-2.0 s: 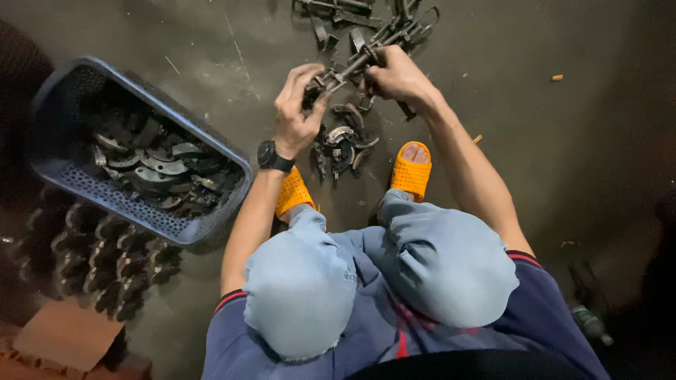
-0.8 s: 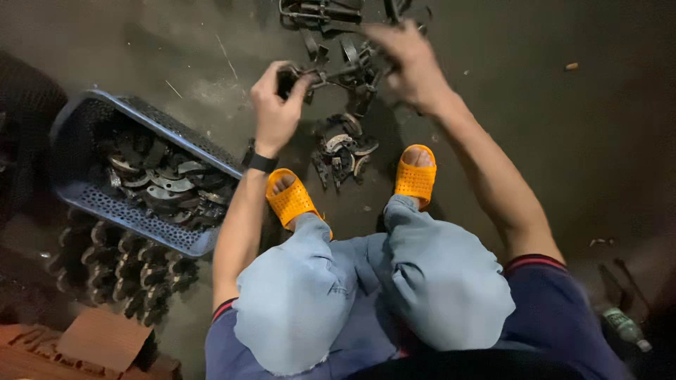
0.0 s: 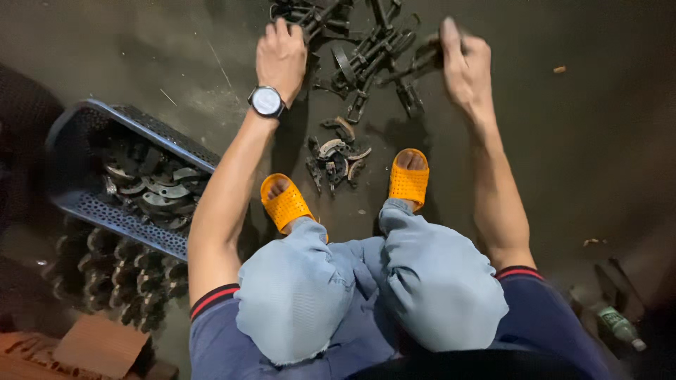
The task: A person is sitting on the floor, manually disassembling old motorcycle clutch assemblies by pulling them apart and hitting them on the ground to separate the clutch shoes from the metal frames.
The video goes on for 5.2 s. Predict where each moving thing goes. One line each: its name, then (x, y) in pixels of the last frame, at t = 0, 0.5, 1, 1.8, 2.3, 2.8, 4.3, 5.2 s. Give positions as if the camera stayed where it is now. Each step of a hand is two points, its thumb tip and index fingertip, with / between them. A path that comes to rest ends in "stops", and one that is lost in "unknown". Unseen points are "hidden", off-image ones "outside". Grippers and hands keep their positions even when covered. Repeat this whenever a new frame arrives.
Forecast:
looped metal bolt tool: (431, 55) (387, 45) (371, 20) (431, 59) (397, 114) (397, 128) (359, 77) (401, 28)
curved clutch shoe with orange lining: (293, 41) (301, 13) (299, 14) (293, 85) hidden hidden hidden hidden
metal clamp frame with bolt: hidden hidden hidden hidden hidden (280, 5) (305, 99) (292, 3)
curved clutch shoe with orange lining: hidden hidden hidden hidden hidden hidden (280, 118) (273, 17)
left hand: (296, 33)/(293, 31) (297, 31)/(292, 32) (300, 19)/(302, 25) (280, 95)/(284, 102) (255, 18)/(267, 6) (259, 22)/outside (267, 99)/(275, 112) (281, 29)/(268, 46)
right hand: (444, 27)/(426, 49) (388, 74)/(385, 63) (357, 32)/(369, 28) (416, 58)/(427, 65) (388, 112)/(378, 96) (387, 125)/(385, 125) (364, 75)/(351, 71) (415, 4)/(391, 26)

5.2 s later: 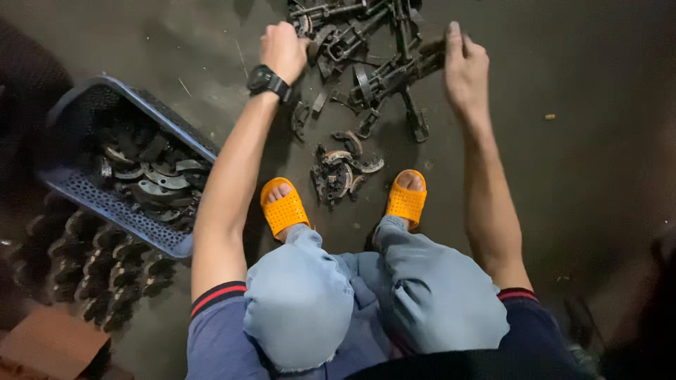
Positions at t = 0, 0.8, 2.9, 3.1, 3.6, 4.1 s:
looped metal bolt tool: (433, 53) (380, 37) (398, 149) (393, 135) (382, 96) (374, 86)
metal clamp frame with bolt: (327, 15) (346, 30) hidden hidden hidden hidden
curved clutch shoe with orange lining: (302, 25) (325, 22) (334, 144) stops
metal clamp frame with bolt: hidden hidden hidden (278, 45) (337, 89) (335, 95)
curved clutch shoe with orange lining: hidden hidden hidden (252, 62) (311, 117) (307, 111)
left hand: (313, 37)/(297, 50) (330, 27)/(317, 52) unknown
right hand: (452, 32)/(423, 50) (383, 43)/(375, 35) (390, 144)/(389, 141) (383, 123)/(381, 121) (365, 88)/(363, 72) (366, 88)/(356, 77)

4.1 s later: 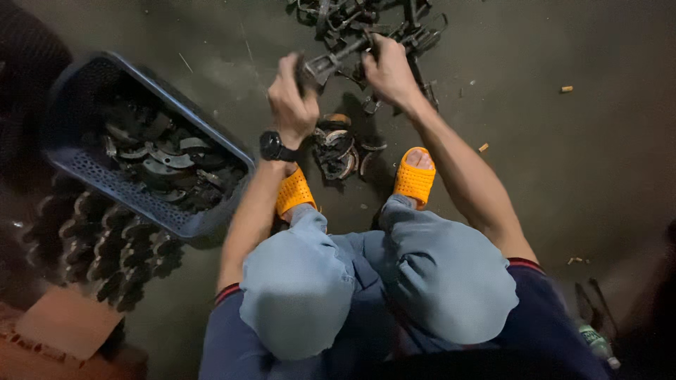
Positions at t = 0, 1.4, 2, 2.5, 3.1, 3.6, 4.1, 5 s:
looped metal bolt tool: (375, 51) (430, 7) outside (438, 74) (403, 120) (356, 4) outside (380, 68)
metal clamp frame with bolt: (333, 60) outside outside hidden hidden hidden hidden hidden
curved clutch shoe with orange lining: (303, 76) hidden outside (332, 85) (330, 168) stops
metal clamp frame with bolt: hidden hidden hidden hidden outside (290, 24) (317, 17) outside
curved clutch shoe with orange lining: hidden hidden hidden hidden hidden (264, 47) (278, 25) (303, 13)
left hand: (311, 80)/(303, 63) outside/(306, 4) outside (331, 118)/(319, 108) outside (273, 51)/(274, 48) (283, 22)/(291, 15) (320, 15)/(320, 20)
right hand: (367, 53)/(356, 42) (421, 18)/(416, 18) outside (449, 45)/(433, 45) (396, 107)/(388, 94) (345, 17)/(338, 21) (365, 8)/outside (353, 70)/(349, 47)

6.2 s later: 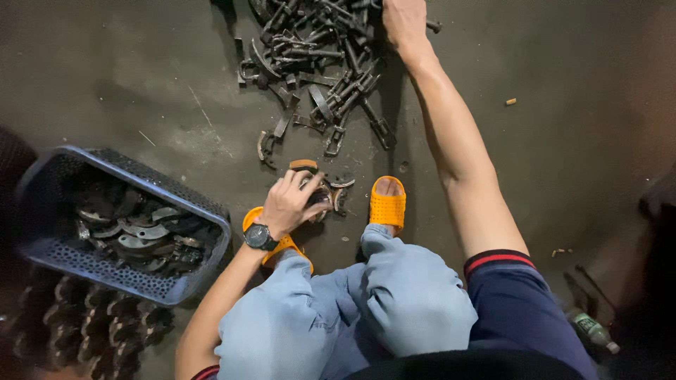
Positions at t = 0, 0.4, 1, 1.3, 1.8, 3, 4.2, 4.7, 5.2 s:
looped metal bolt tool: hidden hidden hidden (336, 100) (319, 85) (333, 152) (346, 47) (395, 75) (350, 122)
metal clamp frame with bolt: hidden hidden (277, 100) (285, 110) (282, 110) (305, 155) hidden hidden hidden
curved clutch shoe with orange lining: hidden hidden (246, 117) (272, 138) (260, 145) (281, 149) (270, 126) hidden hidden
left hand: (329, 203)/(318, 177) (309, 116)/(300, 91) (271, 127)/(265, 106) (291, 136)/(287, 124) (286, 149)/(260, 122) (299, 157)/(290, 153) (287, 136)/(279, 129) (232, 37)/outside unknown

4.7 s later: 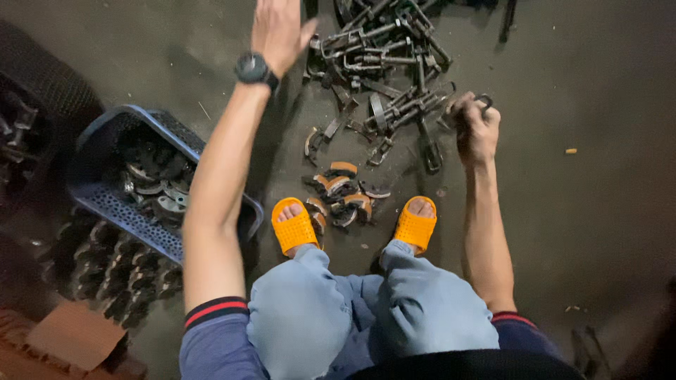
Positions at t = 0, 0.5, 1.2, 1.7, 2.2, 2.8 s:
looped metal bolt tool: (472, 108) (412, 143) (391, 140) (403, 151) (393, 148) (421, 137)
metal clamp frame with bolt: hidden hidden (317, 146) (354, 150) (350, 141) (354, 158)
right hand: (462, 106)/(467, 120) (407, 127)/(393, 116) (380, 127)/(379, 128) (384, 142)/(376, 147) (380, 144)/(374, 135) (416, 144)/(396, 127)

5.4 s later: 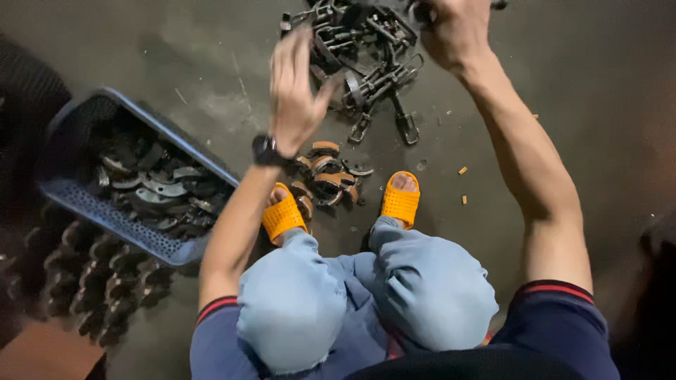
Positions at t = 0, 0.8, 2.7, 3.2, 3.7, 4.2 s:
looped metal bolt tool: (449, 8) (395, 85) (409, 31) (447, 13) outside (428, 96)
metal clamp frame with bolt: hidden (336, 81) (345, 30) hidden hidden hidden
curved clutch shoe with orange lining: hidden (310, 104) (299, 26) (296, 8) (328, 159) hidden
left hand: (339, 87)/(310, 40) (328, 113)/(315, 90) (323, 40)/(309, 59) (294, 46)/(297, 40) (336, 171)/(335, 143) (357, 83)/(354, 71)
right hand: (428, 34)/(424, 33) (374, 75)/(373, 71) (410, 28)/(393, 17) unknown

